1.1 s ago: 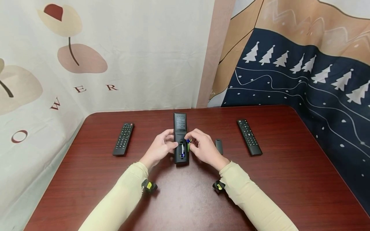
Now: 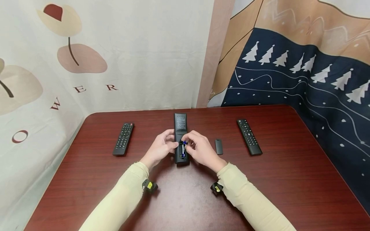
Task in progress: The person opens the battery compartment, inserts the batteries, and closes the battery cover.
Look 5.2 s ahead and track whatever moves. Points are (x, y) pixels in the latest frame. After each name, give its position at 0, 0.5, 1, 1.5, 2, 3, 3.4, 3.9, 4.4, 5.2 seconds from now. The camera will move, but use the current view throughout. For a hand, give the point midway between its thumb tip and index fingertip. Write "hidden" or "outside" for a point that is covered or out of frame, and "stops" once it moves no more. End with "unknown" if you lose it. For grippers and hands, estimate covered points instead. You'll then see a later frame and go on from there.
right hand: (179, 144) (177, 145) (176, 146) (176, 146) (174, 147) (172, 150) (172, 151) (173, 150) (173, 150) (179, 149)

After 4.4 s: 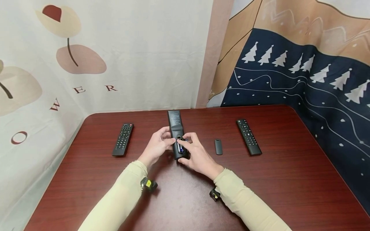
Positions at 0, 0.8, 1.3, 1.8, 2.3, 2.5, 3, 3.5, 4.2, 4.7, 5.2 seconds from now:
black battery cover: (219, 147) (219, 147) (219, 147) (219, 147) (219, 147) (219, 147) (219, 147) (218, 146) (217, 145) (213, 144) (206, 143)
right hand: (173, 150) (179, 149) (186, 148) (192, 148) (199, 146) (201, 146) (207, 146) (210, 146) (210, 146) (205, 143) (198, 142)

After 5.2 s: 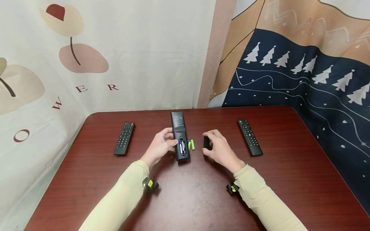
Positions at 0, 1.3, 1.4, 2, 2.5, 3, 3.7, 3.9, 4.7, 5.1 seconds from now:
black battery cover: (207, 143) (193, 146) (193, 146) (189, 147) (188, 147) stops
right hand: (199, 142) (185, 146) (184, 146) (181, 147) (180, 147) (181, 144) (182, 143) (181, 143) stops

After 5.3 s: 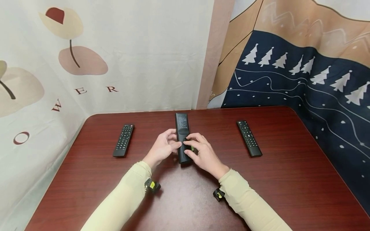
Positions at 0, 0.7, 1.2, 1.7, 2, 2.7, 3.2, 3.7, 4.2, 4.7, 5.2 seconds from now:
long black remote with white buttons: (183, 138) (182, 137) (182, 137) (180, 137) (178, 137) (171, 136) (166, 135) (159, 136) (151, 136) (148, 138) (146, 140)
left hand: (176, 137) (175, 137) (176, 140) (174, 141) (172, 140) (165, 138) (159, 138) (152, 137) (146, 138) (143, 138) (140, 139)
right hand: (179, 147) (178, 148) (177, 148) (174, 149) (173, 149) (178, 150) (182, 149) (187, 149) (192, 148) (196, 147) (203, 145)

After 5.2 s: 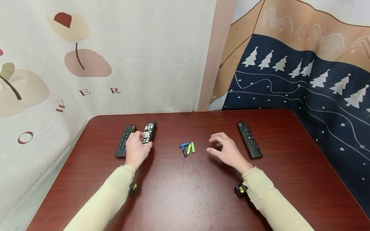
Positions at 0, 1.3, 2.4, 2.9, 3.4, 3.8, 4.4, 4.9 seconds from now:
left hand: (142, 140) (144, 142) (146, 141) (150, 141) (154, 142) stops
right hand: (204, 146) (228, 139) (237, 139) (240, 139) (242, 139) (244, 138) (246, 135) (248, 133)

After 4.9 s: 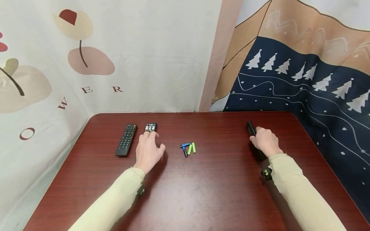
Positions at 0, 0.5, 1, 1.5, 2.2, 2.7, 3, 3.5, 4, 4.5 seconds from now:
black remote with dark buttons: (256, 139) (253, 137) (244, 134) (236, 132) (226, 134) (219, 137) (213, 139) (209, 141) (205, 142) (205, 141)
left hand: (154, 142) (154, 142) (154, 142) (155, 141) (158, 140) (161, 141) (166, 143) (176, 145) (188, 152) (196, 158)
right hand: (250, 135) (247, 132) (239, 128) (232, 126) (223, 128) (215, 130) (210, 132) (205, 135) (203, 135) (201, 134)

